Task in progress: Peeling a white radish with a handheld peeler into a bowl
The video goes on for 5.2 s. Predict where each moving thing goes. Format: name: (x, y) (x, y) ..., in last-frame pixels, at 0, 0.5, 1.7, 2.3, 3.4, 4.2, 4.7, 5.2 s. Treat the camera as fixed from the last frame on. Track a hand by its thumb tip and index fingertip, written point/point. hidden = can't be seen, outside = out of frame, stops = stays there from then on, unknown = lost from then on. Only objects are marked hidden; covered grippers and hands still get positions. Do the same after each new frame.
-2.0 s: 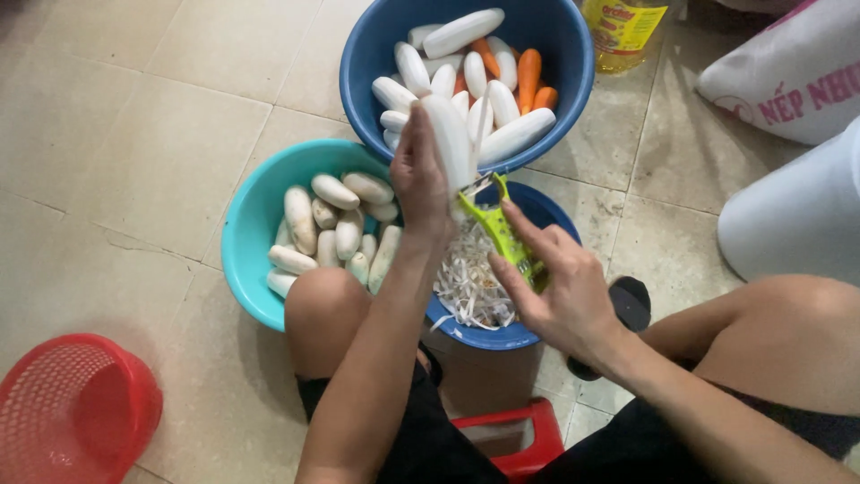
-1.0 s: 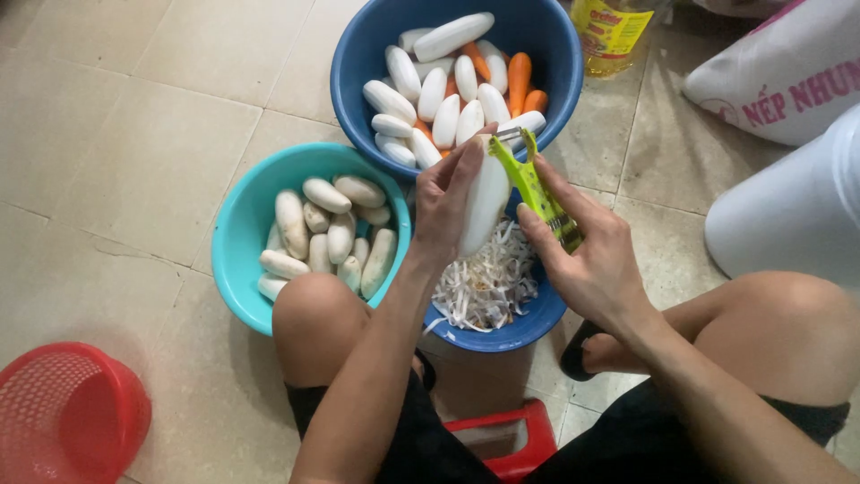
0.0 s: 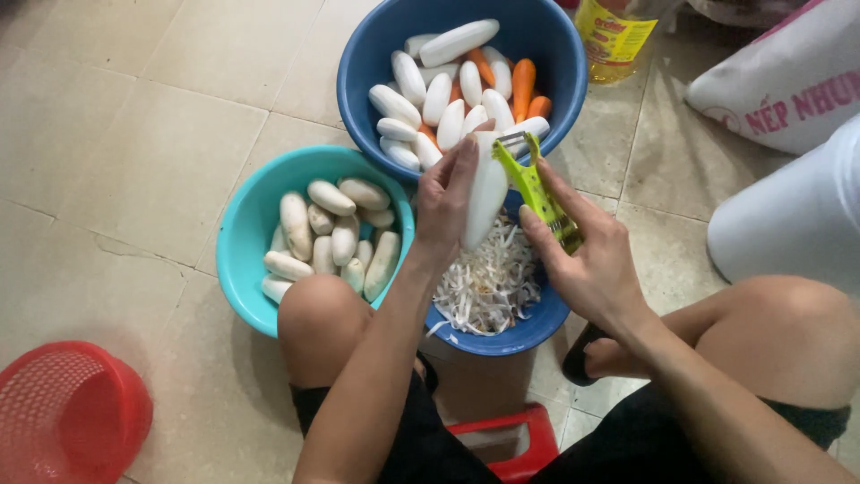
green handheld peeler: (536, 191) (539, 192) (531, 192) (529, 194) (527, 192) (483, 252) (519, 199) (526, 193)
white radish: (484, 190) (492, 195) (479, 188) (485, 191) (474, 195) (403, 162) (470, 194) (476, 198)
left hand: (473, 137)/(486, 124) (488, 141)/(495, 122) (466, 136)/(480, 131) (476, 134)/(485, 121) (468, 132)/(490, 129) (361, 115)/(403, 120) (453, 123)/(486, 135) (475, 133)/(486, 125)
right hand: (520, 217)/(534, 159) (523, 213)/(536, 155) (514, 219)/(533, 156) (517, 221)/(528, 161) (511, 221)/(529, 159) (477, 286)/(483, 233) (505, 226)/(522, 165) (507, 217)/(525, 154)

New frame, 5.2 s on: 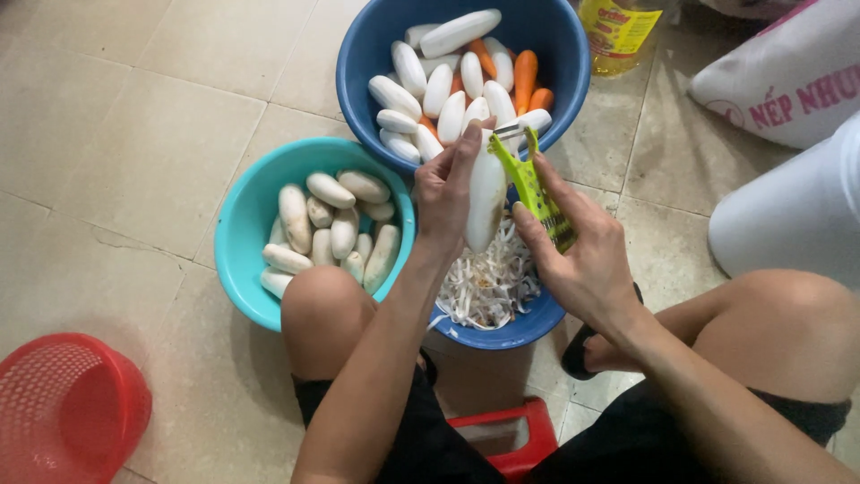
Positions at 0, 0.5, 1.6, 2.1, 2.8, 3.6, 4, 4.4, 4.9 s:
green handheld peeler: (531, 187) (485, 248) (500, 230) (512, 242) (508, 270) (554, 327) (557, 324) (616, 223) (650, 221)
white radish: (485, 190) (406, 156) (457, 172) (422, 175) (430, 166) (481, 106) stops
large white radish: (331, 190) (331, 190) (331, 190) (331, 190) (331, 190) (331, 190) (339, 219) (573, 276) (657, 307)
left hand: (479, 125)/(490, 117) (360, 102)/(398, 117) (436, 107)/(446, 106) (393, 116)/(415, 134) (448, 161)/(426, 165) (369, 222)/(362, 203) (330, 210)/(330, 221) (454, 270)/(484, 258) (572, 245)/(567, 230)
right hand: (511, 211)/(530, 147) (479, 281)/(486, 228) (493, 267)/(503, 207) (504, 273)/(508, 223) (500, 292)/(511, 251) (545, 354)/(556, 300) (545, 346)/(557, 294) (620, 234)/(631, 197) (652, 231)/(666, 175)

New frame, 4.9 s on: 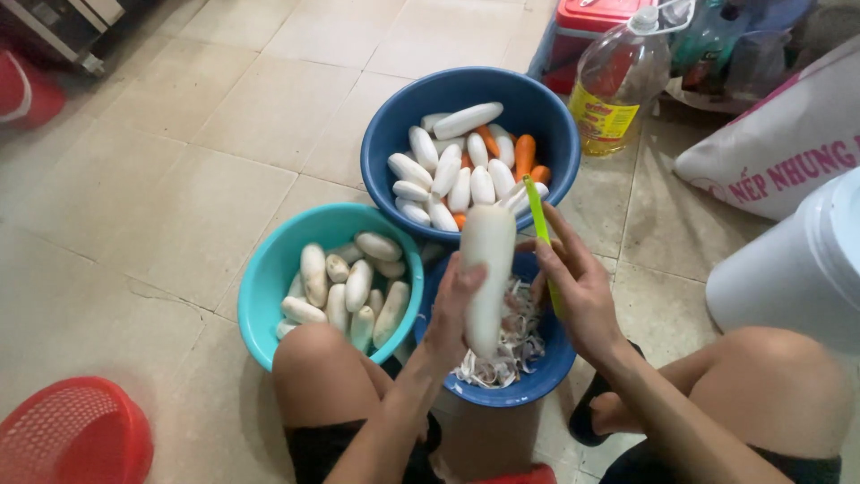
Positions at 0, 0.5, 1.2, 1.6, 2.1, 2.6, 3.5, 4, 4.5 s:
green handheld peeler: (543, 239) (525, 247) (565, 245) (549, 240) (504, 228) (493, 224) (462, 278) (499, 220) (478, 270)
large white radish: (486, 278) (463, 238) (420, 250) (459, 286) (454, 250) (448, 252) (354, 215) (452, 245) (417, 226)
left hand: (487, 266)/(488, 256) (447, 214)/(473, 214) (411, 217)/(458, 214) (485, 256)/(469, 279) (448, 210)/(469, 210) (447, 212)/(458, 211) (328, 193)/(377, 185) (444, 203)/(462, 213) (401, 188)/(430, 196)
right hand: (543, 246)/(550, 202) (539, 249)/(521, 217) (567, 228)/(538, 232) (549, 226)/(525, 218) (498, 253)/(504, 200) (483, 246)/(489, 193) (468, 310)/(461, 256) (492, 246)/(498, 192) (476, 300)/(474, 244)

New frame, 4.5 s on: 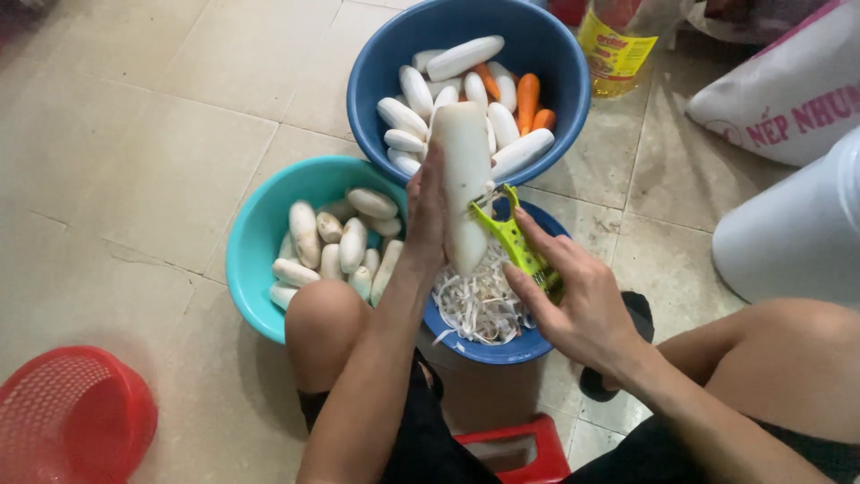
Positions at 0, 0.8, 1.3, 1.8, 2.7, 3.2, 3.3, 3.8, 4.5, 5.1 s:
green handheld peeler: (515, 242) (526, 220) (512, 242) (547, 201) (487, 279) (520, 227) (527, 217) (517, 233) (519, 230) (552, 193)
large white radish: (464, 187) (481, 202) (431, 176) (486, 210) (413, 165) (466, 202) (479, 208) (470, 197) (449, 190) (495, 219)
left hand: (439, 139)/(469, 152) (458, 153)/(481, 164) (390, 138)/(461, 135) (462, 163)/(513, 200) (370, 131)/(420, 134) (443, 154)/(485, 156) (457, 162)/(480, 169) (454, 152)/(468, 164) (418, 151)/(462, 149) (488, 181)/(499, 172)
right hand: (508, 275)/(514, 212) (523, 249)/(530, 191) (509, 272)/(519, 208) (535, 229)/(551, 166) (488, 315)/(490, 254) (509, 250)/(520, 184) (512, 244)/(525, 178) (511, 263)/(519, 205) (514, 258)/(522, 200) (541, 218)/(554, 158)

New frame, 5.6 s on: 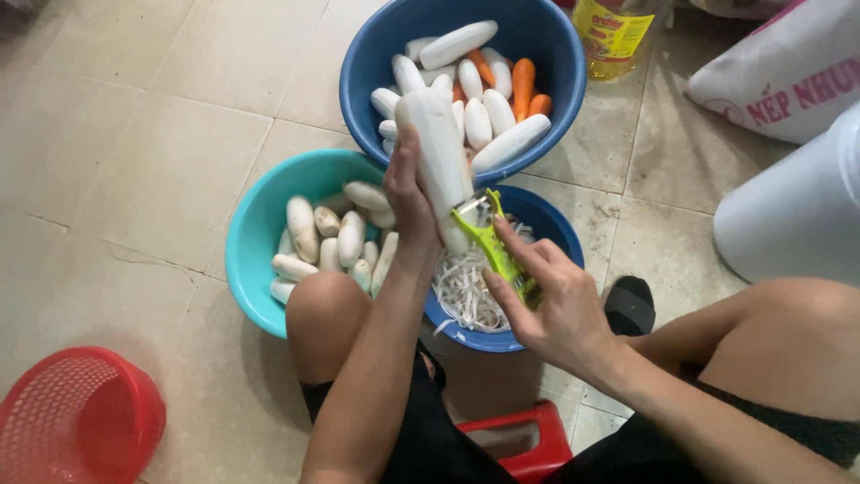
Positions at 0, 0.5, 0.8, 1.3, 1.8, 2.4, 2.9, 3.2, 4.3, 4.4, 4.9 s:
green handheld peeler: (493, 245) (503, 228) (534, 196) (545, 181) (485, 267) (521, 207) (548, 177) (517, 217) (493, 244) (490, 250) (511, 219)
large white radish: (437, 168) (447, 178) (476, 194) (490, 208) (405, 159) (468, 189) (491, 207) (469, 182) (428, 162) (420, 157) (453, 175)
left hand: (407, 128)/(424, 122) (416, 130)/(438, 127) (455, 151)/(475, 150) (482, 170)/(491, 155) (363, 126)/(401, 119) (448, 144)/(473, 148) (487, 169)/(498, 159) (454, 137)/(467, 133) (395, 123)/(402, 121) (387, 122)/(391, 121) (424, 132)/(446, 128)
right hand: (490, 279)/(496, 223) (496, 258)/(505, 199) (518, 223)/(533, 162) (530, 209)/(544, 147) (482, 299)/(483, 246) (509, 231)/(521, 171) (533, 205)/(549, 144) (512, 245)/(519, 191) (489, 273)/(494, 219) (490, 283)/(494, 228) (506, 247)/(512, 187)

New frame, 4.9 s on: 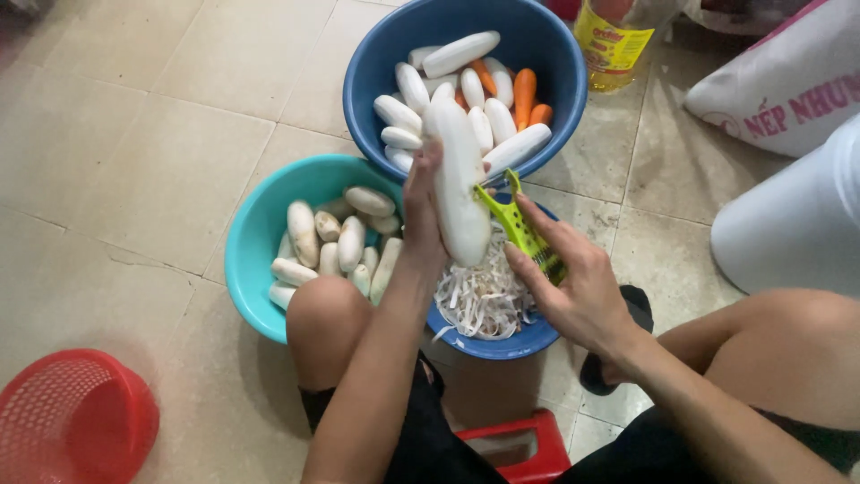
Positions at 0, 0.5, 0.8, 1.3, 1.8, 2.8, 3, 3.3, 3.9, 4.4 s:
green handheld peeler: (515, 226) (555, 184) (555, 184) (495, 268) (532, 210) (498, 267) (506, 253) (530, 216) (554, 183) (500, 264)
large white radish: (457, 181) (497, 212) (498, 210) (424, 163) (481, 191) (425, 160) (424, 160) (470, 185) (501, 211) (423, 160)
left hand: (429, 139)/(451, 135) (493, 174)/(499, 168) (498, 173)/(503, 165) (387, 122)/(403, 127) (468, 147)/(480, 142) (387, 123)/(404, 120) (386, 130)/(414, 101) (442, 145)/(472, 142) (496, 174)/(504, 169) (387, 127)/(413, 131)
right hand: (510, 254)/(516, 194) (541, 210)/(558, 150) (540, 208)/(554, 150) (491, 303)/(495, 247) (519, 235)/(532, 176) (496, 300)/(499, 247) (502, 286)/(513, 223) (522, 243)/(538, 182) (542, 211)/(560, 155) (499, 300)/(500, 247)

